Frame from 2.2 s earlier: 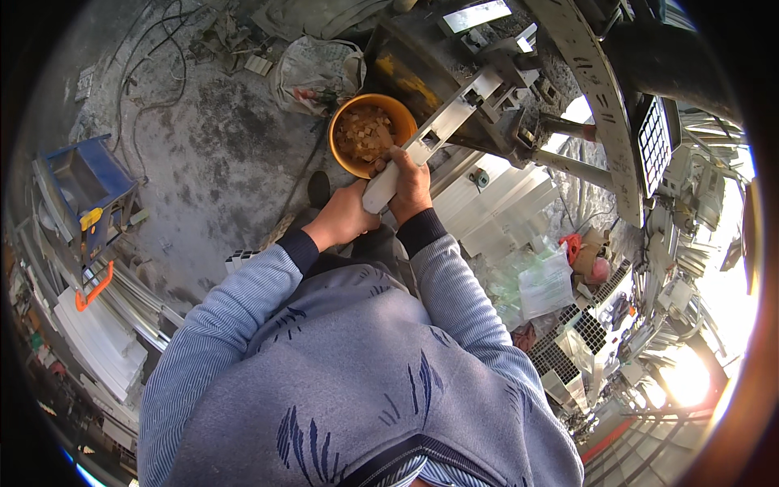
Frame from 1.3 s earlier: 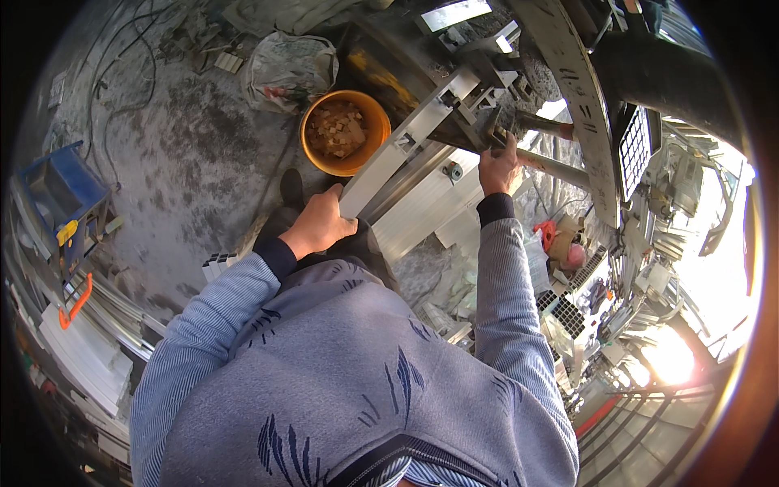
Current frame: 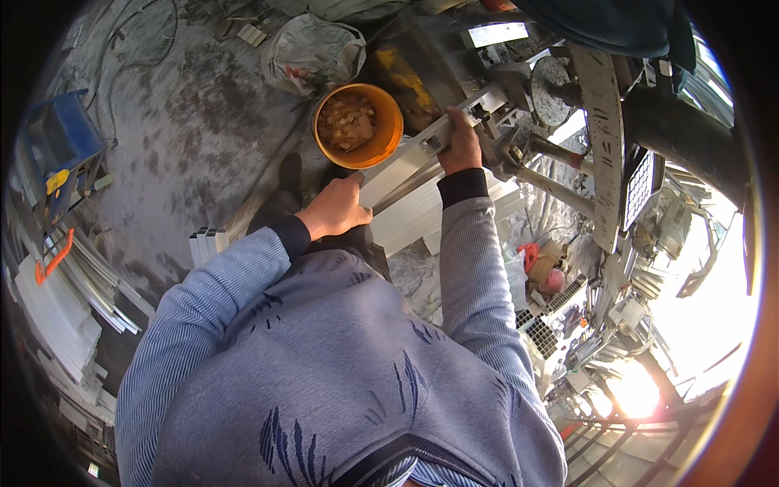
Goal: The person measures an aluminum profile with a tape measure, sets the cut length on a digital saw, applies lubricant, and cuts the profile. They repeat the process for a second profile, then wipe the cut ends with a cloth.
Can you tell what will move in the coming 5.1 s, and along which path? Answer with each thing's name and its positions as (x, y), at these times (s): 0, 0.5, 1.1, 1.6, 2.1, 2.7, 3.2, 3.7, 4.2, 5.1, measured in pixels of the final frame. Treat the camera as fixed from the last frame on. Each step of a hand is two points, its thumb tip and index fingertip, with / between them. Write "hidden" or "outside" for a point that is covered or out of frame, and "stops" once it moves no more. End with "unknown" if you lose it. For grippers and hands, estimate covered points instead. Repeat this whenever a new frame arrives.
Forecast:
aluminum profile with square holes: (432, 142) (434, 142) (435, 143) (417, 154) (397, 148) (405, 140) (319, 139) (380, 94) outside hidden
left hand: (368, 211)/(358, 192) (371, 211)/(360, 192) (372, 212)/(358, 195) (359, 219)/(353, 198) (315, 235)/(307, 214) (312, 237)/(306, 219) (223, 256)/(218, 235) (238, 199)/(223, 174) (316, 149)/(317, 146) outside/(553, 17)
right hand: (450, 109)/(444, 109) (441, 129)/(446, 108) (458, 110)/(450, 108) (443, 114)/(436, 117) (394, 131)/(393, 128) (406, 125)/(401, 123) (289, 187)/(282, 154) (310, 156)/(351, 96) (426, 42)/(484, 29) (508, 166)/(524, 147)

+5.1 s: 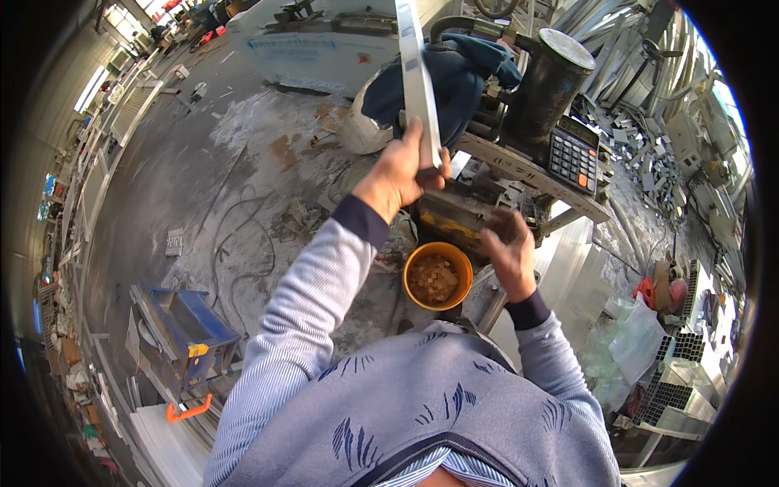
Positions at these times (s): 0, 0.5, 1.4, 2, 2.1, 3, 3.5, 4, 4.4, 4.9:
aluminum profile with square holes: (416, 73) (441, 118) (583, 127) (574, 124) (582, 123) (592, 136) (599, 153) (580, 166) (566, 167) (509, 90)
dark blue jacket: (448, 88) (448, 88) (441, 105) (447, 109) (439, 111) (471, 89) (467, 111) (465, 116) (471, 102) (441, 113)
left hand: (413, 116)/(439, 140) (432, 222)/(434, 207) (504, 171)/(488, 155) (387, 91)/(364, 92) (373, 83)/(373, 102) (455, 88)/(458, 66) (478, 76)/(469, 60) (498, 71)/(478, 64) (435, 105)/(429, 75) (427, 146)/(423, 127)
right hand: (484, 232)/(491, 215) (464, 215)/(467, 202) (533, 279)/(543, 248) (540, 288)/(566, 262) (539, 292)/(572, 263) (530, 300)/(559, 275) (529, 301)/(559, 279) (526, 312)/(545, 294) (538, 319)/(553, 297) (543, 249)/(568, 197)

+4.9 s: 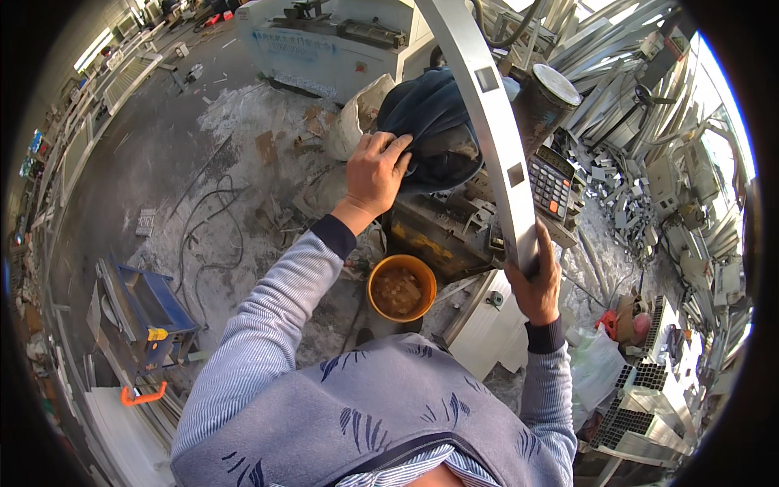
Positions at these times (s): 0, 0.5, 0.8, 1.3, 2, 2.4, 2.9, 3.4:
aluminum profile with square holes: (497, 116) (450, 129) (478, 190) (417, 84) (472, 316) (417, 316) (382, 290) (375, 284)
dark blue jacket: (430, 128) (430, 120) (433, 114) (438, 120) (419, 160) stops
left hand: (411, 158)/(410, 140) (396, 156)/(402, 146) (383, 141)/(389, 134) (380, 166)/(392, 148) (392, 242)/(403, 222) (354, 274)/(361, 262) (306, 267)/(309, 295) (299, 282)/(301, 300)
right hand: (510, 266)/(538, 220) (493, 239)/(501, 198) (505, 311)/(519, 279) (453, 191)/(463, 145) (490, 411)/(508, 387) (490, 373)/(494, 356) (497, 267)/(489, 275) (481, 268)/(474, 261)

